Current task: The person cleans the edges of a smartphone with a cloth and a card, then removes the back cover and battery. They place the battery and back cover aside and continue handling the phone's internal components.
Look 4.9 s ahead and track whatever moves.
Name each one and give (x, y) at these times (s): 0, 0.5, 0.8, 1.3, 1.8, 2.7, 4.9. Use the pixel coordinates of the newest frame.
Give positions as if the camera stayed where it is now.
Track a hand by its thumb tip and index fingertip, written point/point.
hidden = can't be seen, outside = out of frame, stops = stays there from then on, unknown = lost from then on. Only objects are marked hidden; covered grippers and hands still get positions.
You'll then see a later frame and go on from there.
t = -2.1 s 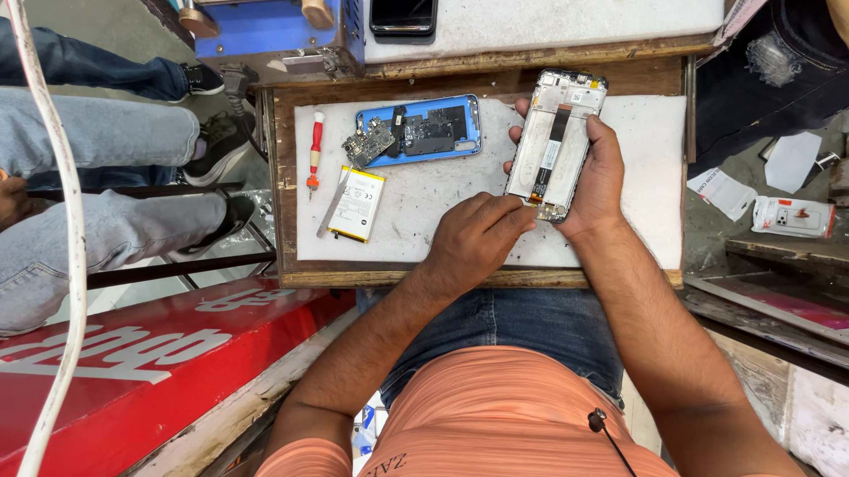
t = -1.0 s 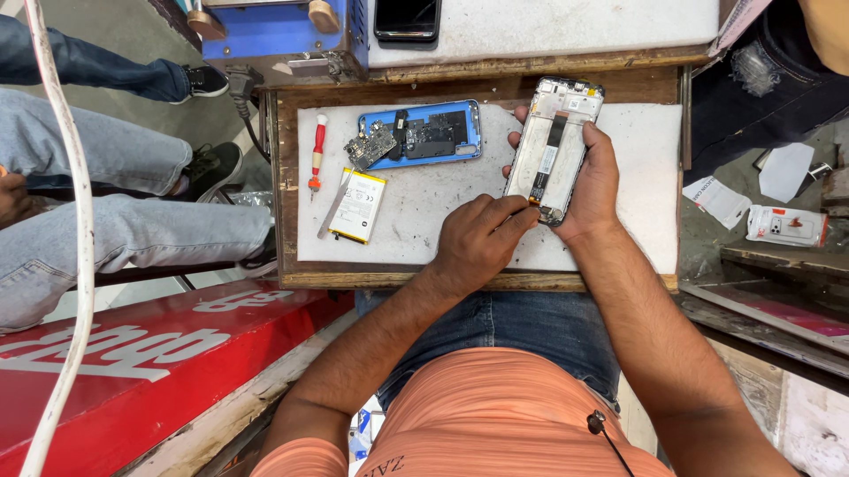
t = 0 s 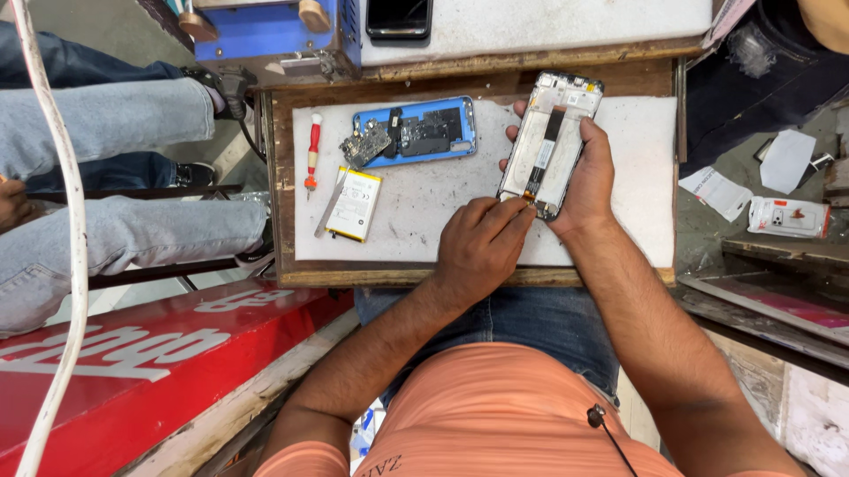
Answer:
left hand: (522, 227)/(529, 209) (530, 224)/(534, 197) (530, 225)/(536, 201) (527, 220)/(538, 204) (535, 213)/(541, 203) (536, 225)/(540, 204) unknown
right hand: (585, 122)/(540, 99) (582, 120)/(535, 98) (580, 122)/(535, 101) (579, 121)/(534, 100) (582, 117)/(534, 100) (581, 123)/(534, 102) (559, 124)/(521, 105)

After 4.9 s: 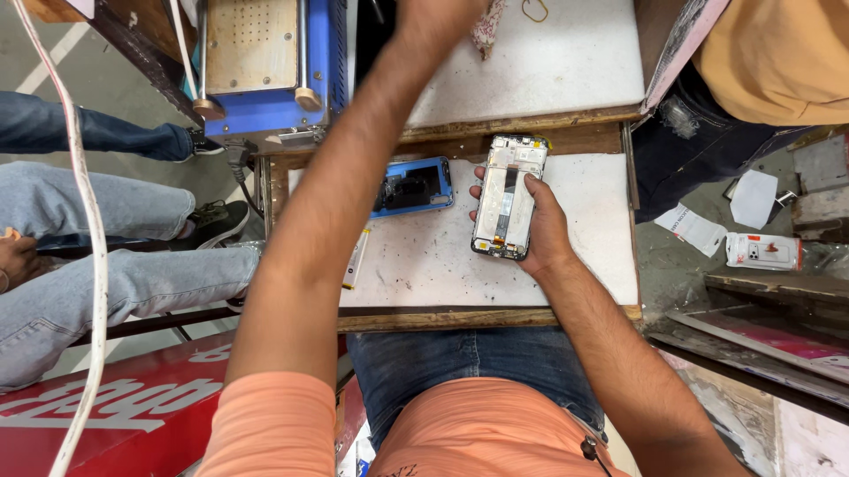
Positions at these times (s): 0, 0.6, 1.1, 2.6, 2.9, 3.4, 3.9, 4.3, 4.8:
silver phone frame with flex cable: (509, 196) (510, 191) (513, 192) (497, 172) stops
right hand: (529, 178)/(496, 162) (528, 170)/(488, 158) (535, 173)/(496, 156) (508, 236)/(506, 185) (508, 240)/(512, 186) (510, 240)/(513, 188) (514, 239)/(513, 192) stops

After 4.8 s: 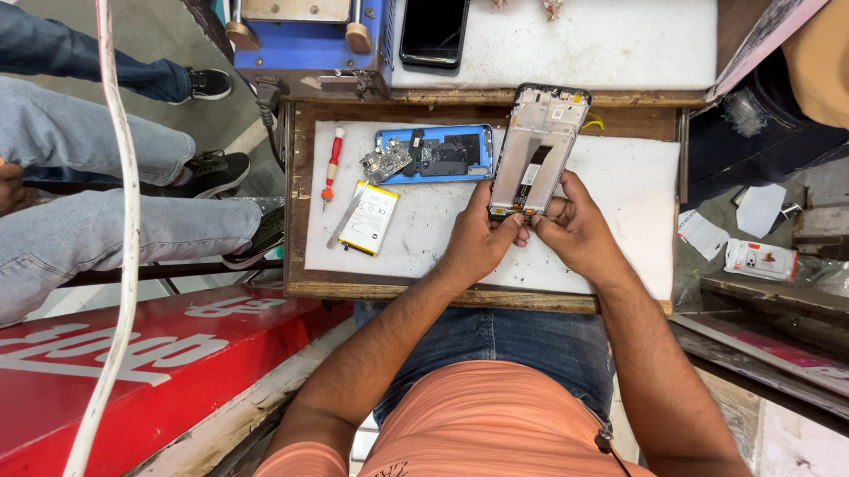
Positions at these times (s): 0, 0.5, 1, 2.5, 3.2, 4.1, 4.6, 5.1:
left hand: (517, 215)/(511, 182) (518, 216)/(514, 182) (518, 216)/(516, 184) (518, 219)/(513, 188) (519, 220)/(514, 199) (518, 218)/(514, 194) (519, 221)/(515, 195) (521, 222)/(517, 202)

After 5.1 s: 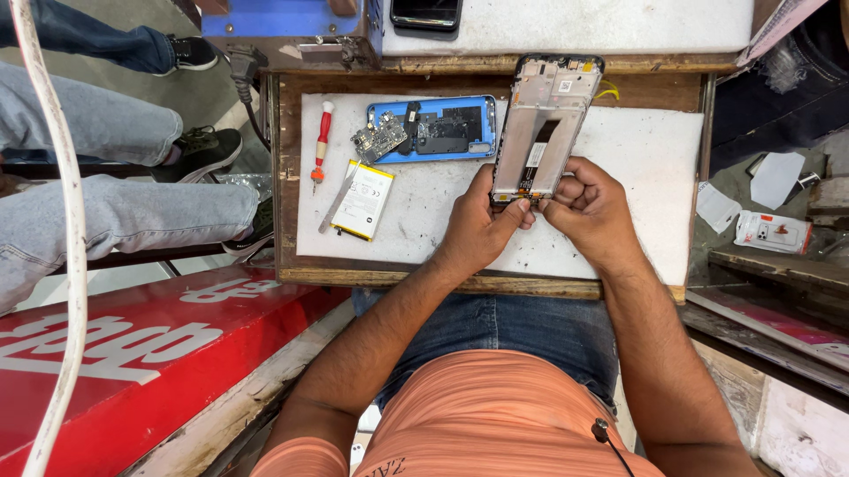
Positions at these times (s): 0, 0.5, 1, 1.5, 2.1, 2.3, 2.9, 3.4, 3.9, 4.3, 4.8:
silver phone frame with flex cable: (544, 130) (541, 129) (557, 137) (591, 156) (568, 165) (566, 166) (564, 167) (560, 168) (552, 179) (553, 177) (543, 189)
white battery with yellow edges: (362, 201) (362, 201) (362, 201) (362, 201) (362, 201) (362, 201) (361, 194) (388, 216) (541, 141) (524, 164) (545, 201)
small black circuit board: (379, 138) (379, 138) (379, 138) (379, 138) (380, 138) (358, 125) (351, 133) stops
left hand: (525, 200)/(521, 177) (522, 199)/(521, 171) (530, 209)/(529, 188) (517, 229)/(516, 194) (381, 161)/(366, 122) (362, 153)/(341, 119) (384, 233)/(348, 195) (379, 224)/(363, 181) (518, 150)/(508, 122) (512, 155)/(525, 117) (561, 185)/(595, 142)
right hand: (544, 204)/(542, 161) (541, 203)/(541, 158) (557, 171)/(549, 139) (672, 113)/(589, 95) (644, 114)/(553, 102) (643, 118)/(551, 105) (636, 117)/(553, 105) (577, 142)/(540, 116) (544, 159)/(537, 102) (599, 119)/(548, 97) (598, 120)/(525, 131)

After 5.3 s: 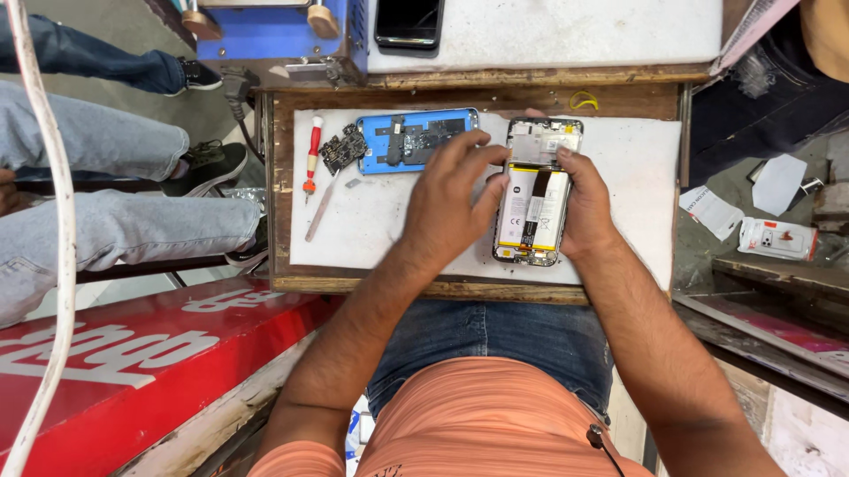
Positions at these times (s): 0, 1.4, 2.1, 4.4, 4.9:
silver phone frame with flex cable: (537, 191) (544, 173) (513, 204) stops
white battery with yellow edges: (533, 208) (372, 227) stops
left hand: (508, 180)/(505, 146) (432, 193)/(426, 170) (474, 192)/(483, 176) unknown
right hand: (565, 147)/(531, 114) (585, 131)/(542, 104) (632, 139)/(627, 123) (577, 164)/(568, 153) (573, 166)/(564, 157)

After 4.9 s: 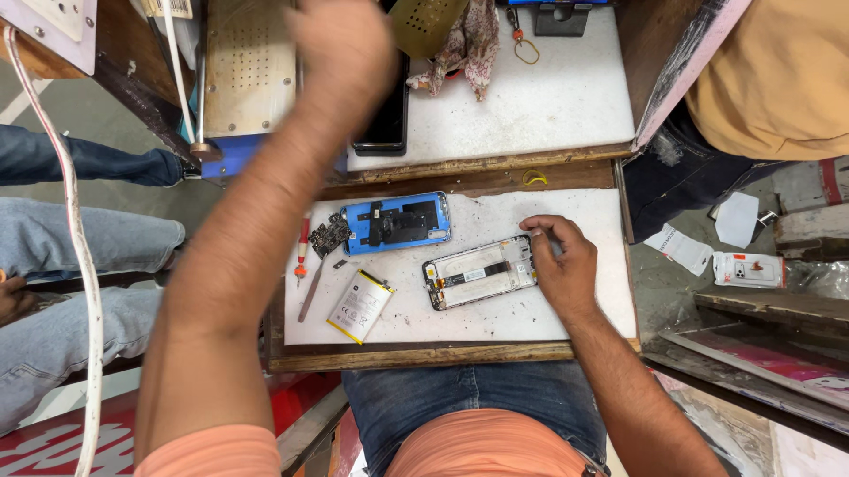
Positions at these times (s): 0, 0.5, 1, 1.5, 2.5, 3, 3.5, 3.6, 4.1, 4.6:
pink patterned cloth: (464, 53) (450, 39) (210, 178) (556, 213) (368, 52) stops
perforated olive sheet: (427, 23) (427, 23) (427, 23) (427, 23) outside hidden hidden hidden (433, 16) (433, 16)
white-handled brush: hidden (490, 6) (490, 6) (490, 6) (490, 6) (473, 4) (456, 2) (456, 7) (502, 70) (522, 78)
left hand: (375, 36)/(381, 21) outside (125, 217)/(133, 193) (515, 252)/(533, 227) (468, 35)/(469, 3) unknown
right hand: (538, 231)/(529, 223) (537, 227)/(528, 219) (538, 231)/(529, 222) (536, 206)/(534, 202) (535, 168)/(527, 161) (536, 173)/(525, 165) (536, 166)/(526, 161) (536, 164)/(525, 158) stops

